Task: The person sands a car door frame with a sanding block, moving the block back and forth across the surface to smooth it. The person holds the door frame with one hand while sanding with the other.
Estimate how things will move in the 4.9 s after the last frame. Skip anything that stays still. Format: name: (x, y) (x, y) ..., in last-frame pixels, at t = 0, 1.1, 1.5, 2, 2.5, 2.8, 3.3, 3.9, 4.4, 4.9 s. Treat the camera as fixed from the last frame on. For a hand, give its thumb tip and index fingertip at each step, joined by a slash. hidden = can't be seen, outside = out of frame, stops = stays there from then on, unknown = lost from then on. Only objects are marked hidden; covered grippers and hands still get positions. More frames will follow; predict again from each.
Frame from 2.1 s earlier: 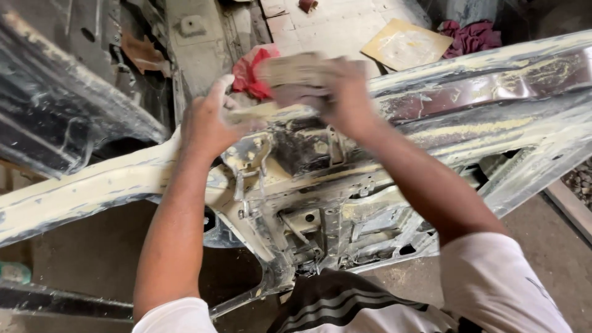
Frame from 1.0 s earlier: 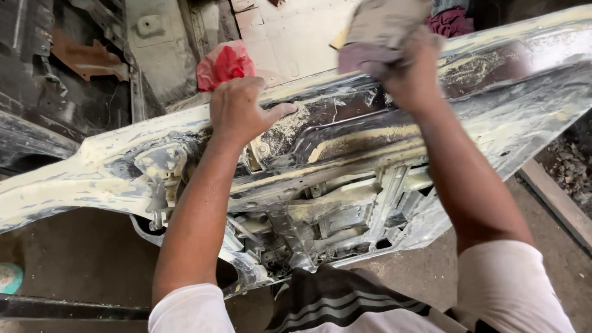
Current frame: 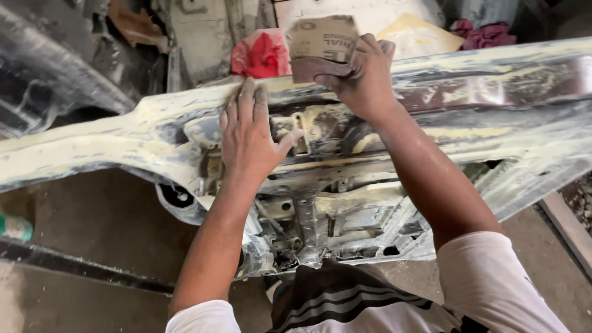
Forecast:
folded sheet of sandpaper: (322, 49) (201, 64) (205, 64) (179, 63) (224, 67) (221, 65) (184, 61) (185, 65) (207, 70) (179, 66)
left hand: (301, 132)/(256, 83) (183, 121)/(139, 105) (187, 117)/(143, 107) (189, 120)/(147, 110) (189, 121)/(148, 113) (188, 122)/(148, 113) (185, 123)/(146, 116) stops
right hand: (318, 82)/(320, 62) (203, 100)/(206, 77) (205, 102)/(209, 78) (196, 103)/(199, 85) (219, 103)/(236, 89) (213, 105)/(226, 85) (196, 104)/(212, 86) (203, 103)/(215, 85) (203, 109)/(213, 84) (193, 103)/(205, 82)

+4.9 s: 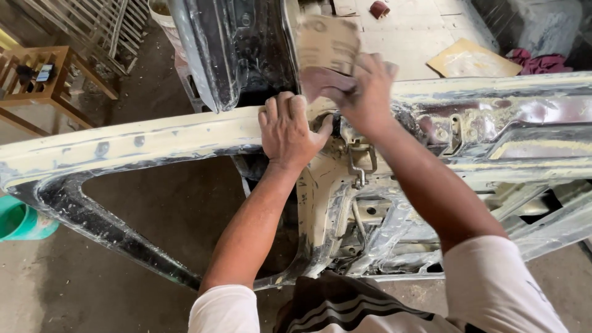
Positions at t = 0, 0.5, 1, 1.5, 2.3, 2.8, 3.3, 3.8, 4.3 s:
folded sheet of sandpaper: (328, 58) (354, 64) (332, 60) (358, 63) (323, 59) (350, 66) (322, 60) (348, 72) (328, 64)

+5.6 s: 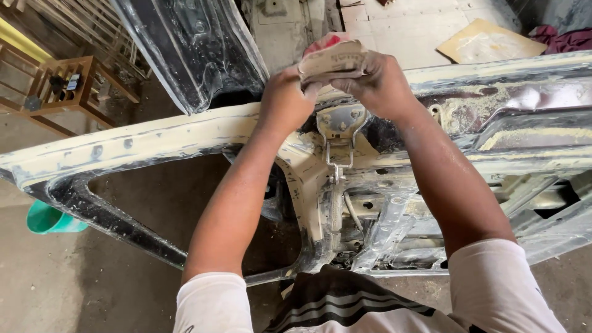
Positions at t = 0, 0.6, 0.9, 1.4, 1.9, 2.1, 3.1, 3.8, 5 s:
folded sheet of sandpaper: (331, 63) (333, 43) (328, 41) (330, 50) (334, 61) (320, 91) (304, 117) (304, 125) (298, 109)
left hand: (317, 82)/(313, 74) (316, 85)/(303, 77) (315, 85)/(301, 80) (314, 43)/(354, 25) (341, 84)/(309, 61) (338, 130)/(308, 74) (328, 125)/(308, 89) (329, 134)/(321, 104) (330, 118)/(326, 89)
right hand: (334, 86)/(337, 67) (336, 79)/(335, 66) (324, 86)/(331, 56) (331, 82)/(332, 54) (352, 71)/(350, 70) (329, 95)/(329, 101) (342, 77)/(345, 79) (348, 76)/(348, 76) (343, 71)/(347, 70)

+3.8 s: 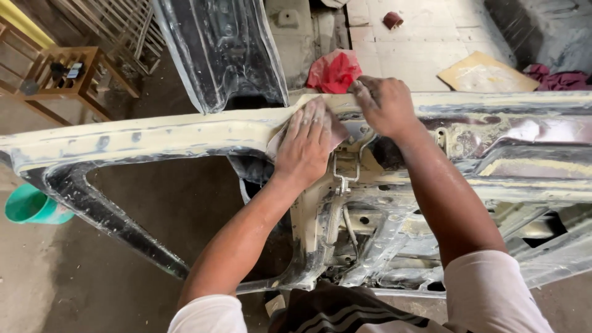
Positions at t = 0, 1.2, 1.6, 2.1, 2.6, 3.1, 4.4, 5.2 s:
folded sheet of sandpaper: (307, 130) (303, 113) (299, 111) (321, 57) (325, 39) (314, 61) (320, 53) (314, 55)
left hand: (331, 140)/(325, 111) (333, 125)/(333, 97) (317, 126)/(327, 102) (316, 100)/(270, 52) (317, 68)/(315, 34) (297, 100)/(284, 85) (296, 109)/(280, 104) (295, 108)/(278, 104)
right hand: (353, 87)/(353, 87) (349, 81)/(353, 81) (336, 85)/(337, 73) (367, 64)/(369, 59) (326, 89)/(337, 64) (311, 93)/(340, 62) (310, 98)/(342, 67) (314, 97)/(344, 70)

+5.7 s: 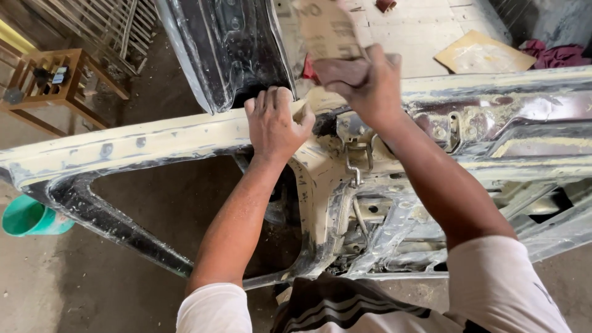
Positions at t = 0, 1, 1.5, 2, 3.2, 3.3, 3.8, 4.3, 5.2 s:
folded sheet of sandpaper: (333, 44) (344, 43) (330, 42) (342, 50) (310, 43) (330, 41) (330, 44) (320, 46) (344, 45)
right hand: (322, 92)/(352, 57) (330, 86)/(358, 56) (328, 87)/(362, 56) (334, 93)/(368, 66) (319, 90)/(348, 58) (323, 92)/(351, 58) (327, 92)/(358, 57) (326, 89)/(352, 53) (340, 92)/(373, 62)

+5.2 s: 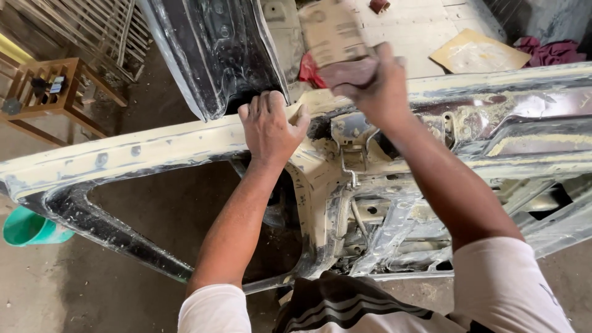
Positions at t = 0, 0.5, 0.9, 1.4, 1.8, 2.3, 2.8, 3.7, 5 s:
folded sheet of sandpaper: (337, 46) (306, 51) (306, 51) (310, 54) (307, 62) (351, 51) (309, 70) (297, 104) (320, 123)
left hand: (303, 105)/(282, 104) (305, 105)/(284, 103) (301, 107)/(283, 105) (302, 108)/(284, 102) (302, 109)/(284, 101) (298, 112)/(281, 104) (315, 121)/(312, 101) (296, 100)/(293, 89) (302, 121)/(299, 120)
right hand: (335, 93)/(366, 62) (316, 94)/(341, 56) (314, 98)/(336, 57) (323, 96)/(345, 59) (325, 98)/(347, 72) (346, 96)/(374, 72) (319, 113)/(314, 102) (315, 126)/(334, 83) (326, 118)/(337, 86)

